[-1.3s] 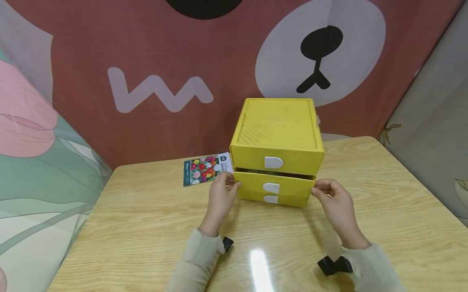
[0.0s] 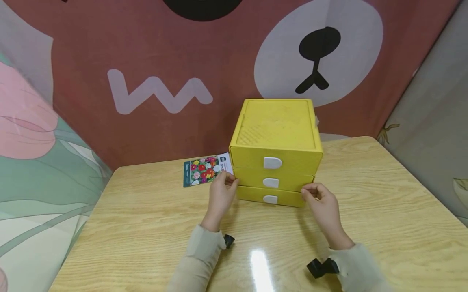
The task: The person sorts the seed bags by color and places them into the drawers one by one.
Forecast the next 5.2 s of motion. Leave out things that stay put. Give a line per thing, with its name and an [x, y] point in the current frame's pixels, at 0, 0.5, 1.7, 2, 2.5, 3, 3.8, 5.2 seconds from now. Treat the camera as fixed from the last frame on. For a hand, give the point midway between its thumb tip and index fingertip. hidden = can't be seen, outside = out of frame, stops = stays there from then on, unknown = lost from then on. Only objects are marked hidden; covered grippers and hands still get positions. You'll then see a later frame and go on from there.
seed bag with multicolored flowers: [208, 170] [208, 170] [208, 170] [207, 168] [207, 169] [207, 172] [208, 177] [194, 163]
left hand: [238, 180] [222, 182] [189, 181] stops
right hand: [305, 189] [286, 196] [276, 200] [276, 200] [276, 201] [276, 202] [276, 204] [275, 211]

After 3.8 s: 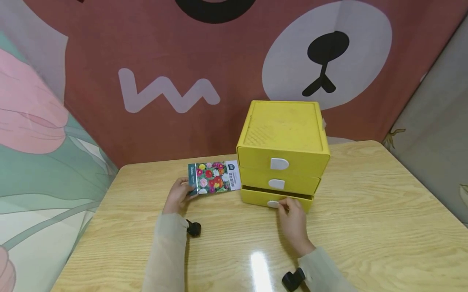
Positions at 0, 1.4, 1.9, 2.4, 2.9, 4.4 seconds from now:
yellow bottom drawer with white handle: [276, 200] [276, 202] [276, 203] [275, 204] [276, 205] [275, 211]
seed bag with multicolored flowers: [214, 177] [202, 162] [196, 157] [197, 156] [205, 159] [231, 172]
left hand: [194, 185] [181, 177] [174, 176] [174, 175] [179, 177] [201, 183]
right hand: [281, 206] [280, 212] [280, 214] [280, 217] [280, 219] [279, 229]

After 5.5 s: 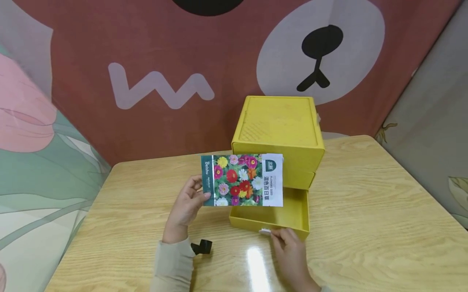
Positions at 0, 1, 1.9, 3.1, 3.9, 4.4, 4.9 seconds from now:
yellow bottom drawer with white handle: [269, 214] [271, 224] stops
seed bag with multicolored flowers: [242, 180] [259, 188] [274, 194] [273, 202] [272, 205] [272, 202] [271, 201]
left hand: [210, 186] [223, 190] [236, 194] [239, 188] [247, 193] [253, 193] [257, 192]
right hand: [274, 237] [296, 222] [307, 194] [306, 196] [295, 201] [291, 198] [288, 198]

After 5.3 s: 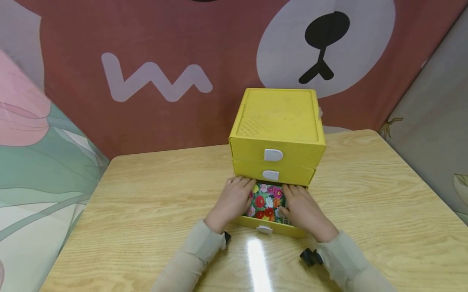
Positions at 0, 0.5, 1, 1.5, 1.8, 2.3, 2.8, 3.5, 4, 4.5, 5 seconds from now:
yellow bottom drawer with white handle: [268, 222] [268, 222] [268, 222] [268, 222] [268, 222] [269, 218] [270, 212] [272, 201] [271, 195] stops
left hand: [256, 188] [258, 190] [258, 193] [255, 195] [243, 192] [237, 203] [238, 201] [239, 191] [238, 188] stops
right hand: [284, 197] [281, 197] [280, 200] [285, 201] [299, 199] [301, 211] [304, 211] [310, 201] [310, 196] stops

